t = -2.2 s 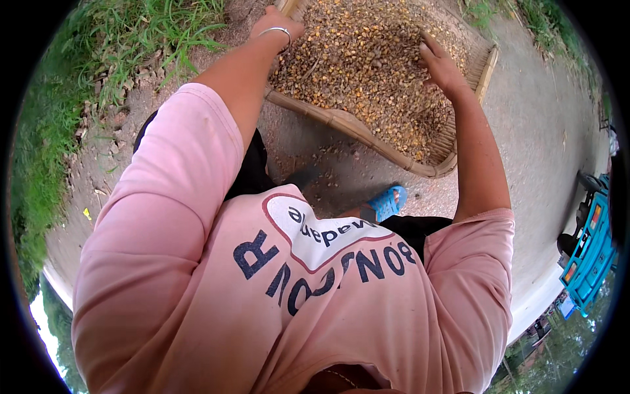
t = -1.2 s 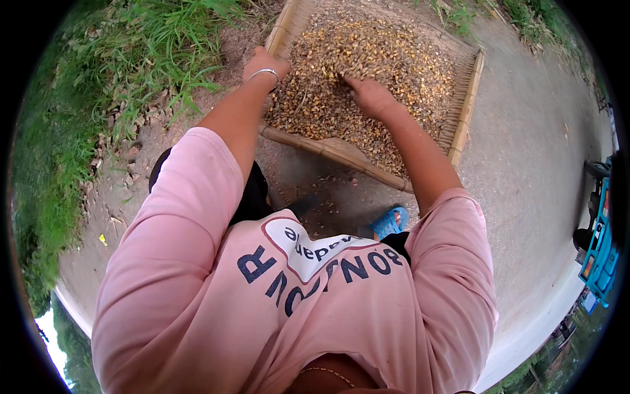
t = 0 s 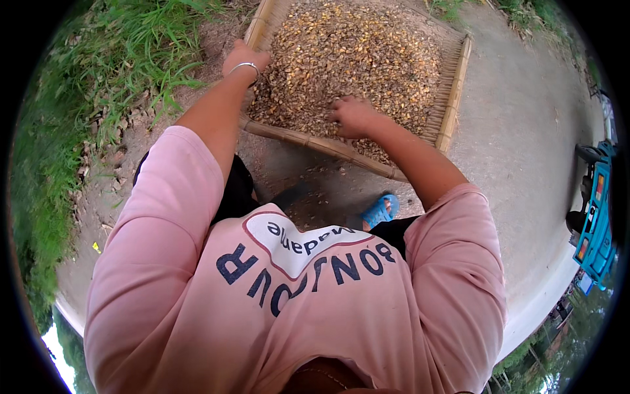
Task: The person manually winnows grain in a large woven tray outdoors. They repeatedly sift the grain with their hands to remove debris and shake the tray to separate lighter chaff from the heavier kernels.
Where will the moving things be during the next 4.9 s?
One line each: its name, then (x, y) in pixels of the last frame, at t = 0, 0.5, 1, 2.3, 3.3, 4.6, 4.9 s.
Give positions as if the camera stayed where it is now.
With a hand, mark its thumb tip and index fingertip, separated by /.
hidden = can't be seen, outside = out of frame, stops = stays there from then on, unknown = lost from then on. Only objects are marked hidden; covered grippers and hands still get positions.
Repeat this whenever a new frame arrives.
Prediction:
right hand: (342, 131)/(332, 123) (401, 91)/(401, 73) (390, 132)/(380, 127) (349, 75)/(349, 62) (373, 63)/(377, 57) (332, 68)/(330, 63) (325, 74)/(324, 63)

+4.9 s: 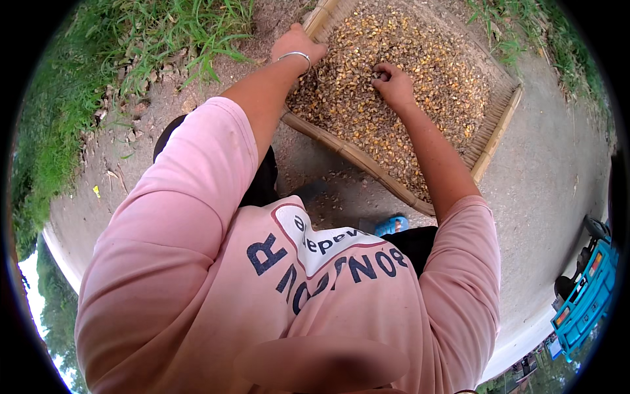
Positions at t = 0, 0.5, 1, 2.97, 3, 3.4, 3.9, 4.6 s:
small orange-brown piece of debris: hidden hidden hidden hidden hidden (309, 71) (330, 80) (328, 78)
left hand: (324, 47)/(297, 35) (320, 37)/(300, 33) (324, 42)/(302, 33) (327, 45)/(304, 36) (327, 45)/(304, 36) (324, 20)/(304, 28) (332, 24)/(304, 29) (334, 24)/(314, 20)
right hand: (374, 81)/(376, 70) (335, 107)/(330, 91) (427, 126)/(431, 121) (435, 104)/(416, 96) (434, 100)/(415, 90) (315, 76)/(314, 65) (322, 88)/(326, 82) (317, 85)/(312, 77)

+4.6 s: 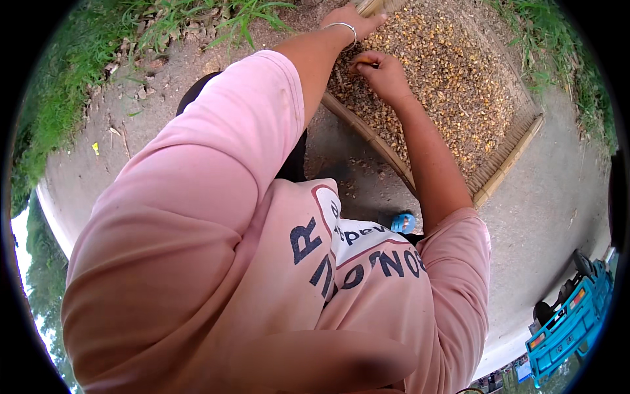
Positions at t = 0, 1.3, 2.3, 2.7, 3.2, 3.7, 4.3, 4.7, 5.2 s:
woven winnowing tray of grain: (431, 87) (436, 86) (434, 92) (429, 96) (429, 95) (430, 97) (437, 85) (433, 82) (434, 58)
small orange-brown piece of debris: (366, 65) (433, 8) outside outside outside outside outside outside hidden
left hand: (385, 15)/(363, 6) (367, 33)/(357, 19) (356, 31)/(342, 17) (359, 29)/(348, 14) (353, 29)/(343, 14) (351, 28)/(342, 12) (369, 17)/(349, 5) (357, 19)/(339, 10) (335, 4)/outside
right hand: (357, 70)/(352, 61) (422, 6)/(426, 12) (387, 72)/(382, 52) (472, 87)/(472, 83) (464, 56)/(462, 47) (438, 87)/(445, 78) (491, 165)/(499, 170) (485, 163)/(493, 172) (502, 174)/(497, 183)

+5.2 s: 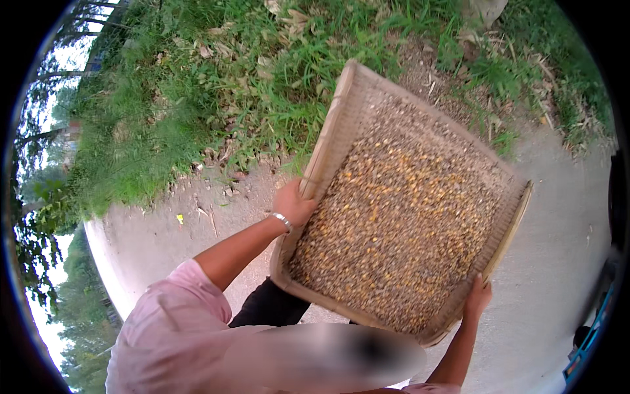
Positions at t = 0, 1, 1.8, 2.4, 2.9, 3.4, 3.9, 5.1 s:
woven winnowing tray of grain: (396, 207) (435, 62) (394, 60) (349, 4) outside outside outside (359, 19)
left hand: (311, 199)/(305, 182) (275, 113)/(267, 132) (296, 141)/(283, 129) (239, 93)/(230, 93) (227, 74)/(236, 90) (207, 59)/(212, 78) (216, 67)/(226, 87) (235, 106)/(240, 95)
right hand: (481, 275)/(481, 281) (563, 126)/(552, 138) (520, 78)/(517, 92) (513, 42)/(499, 49) (522, 16)/(513, 28) (507, 18)/(492, 30) (509, 6)/(504, 20) (492, 20)/(494, 39)

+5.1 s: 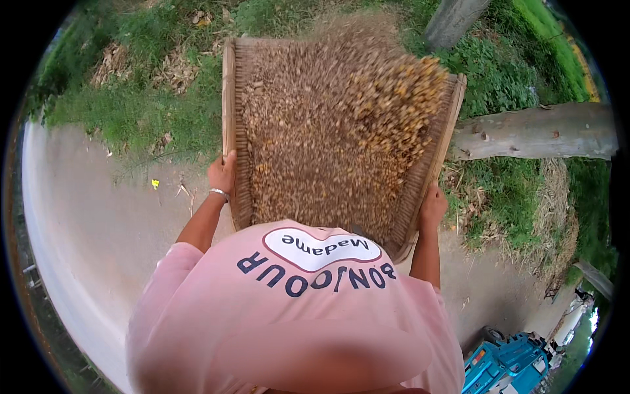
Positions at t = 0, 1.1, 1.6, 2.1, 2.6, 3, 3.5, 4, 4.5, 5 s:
woven winnowing tray of grain: (335, 138) (331, 138) (338, 137) (348, 142) (351, 137) (348, 140) (347, 139) (345, 141) (344, 144) (354, 154)
left hand: (215, 154)/(222, 146) (233, 152)/(225, 158) (239, 168)/(225, 161) (240, 155)/(232, 147) (255, 131)/(252, 124) (256, 131)/(253, 123) (256, 134)/(256, 127) (252, 135)/(253, 127) (251, 135)/(243, 121) (327, 60)/(312, 48)
right hand: (438, 176)/(431, 187) (436, 185)/(427, 194) (431, 192)/(432, 197) (430, 202)/(432, 208) (421, 212)/(422, 223) (422, 221)/(422, 230) (420, 222)/(422, 235) (416, 229)/(419, 238) (413, 232)/(422, 238) (410, 237)/(420, 242)

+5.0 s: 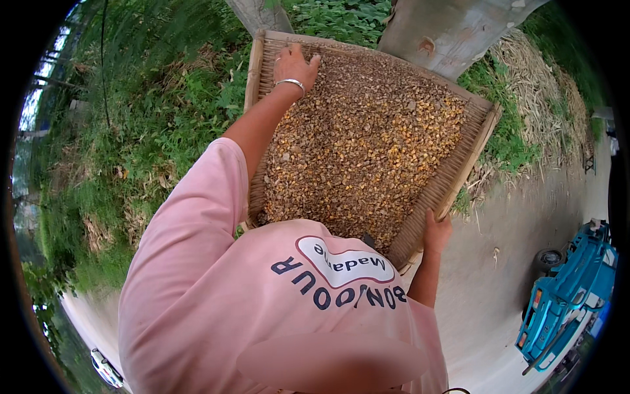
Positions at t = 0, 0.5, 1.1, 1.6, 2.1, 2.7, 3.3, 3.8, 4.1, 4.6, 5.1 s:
left hand: (317, 58)/(296, 47) (383, 74)/(361, 57) (399, 65)/(394, 58) (300, 59)/(289, 54) (363, 85)/(346, 73) (414, 90)/(406, 74) (401, 70)/(411, 60) (394, 101)/(401, 94) (386, 104)/(384, 94) outside (365, 94)/(346, 82)
right hand: (430, 210)/(438, 211) (429, 214)/(436, 215) (429, 217)/(436, 218) (429, 218)/(438, 217) (428, 219)/(437, 221) (428, 222)/(436, 223) (428, 223)/(436, 224) (428, 224)/(435, 226) (428, 223)/(435, 225) (427, 220)/(434, 221) (429, 225)/(437, 227)

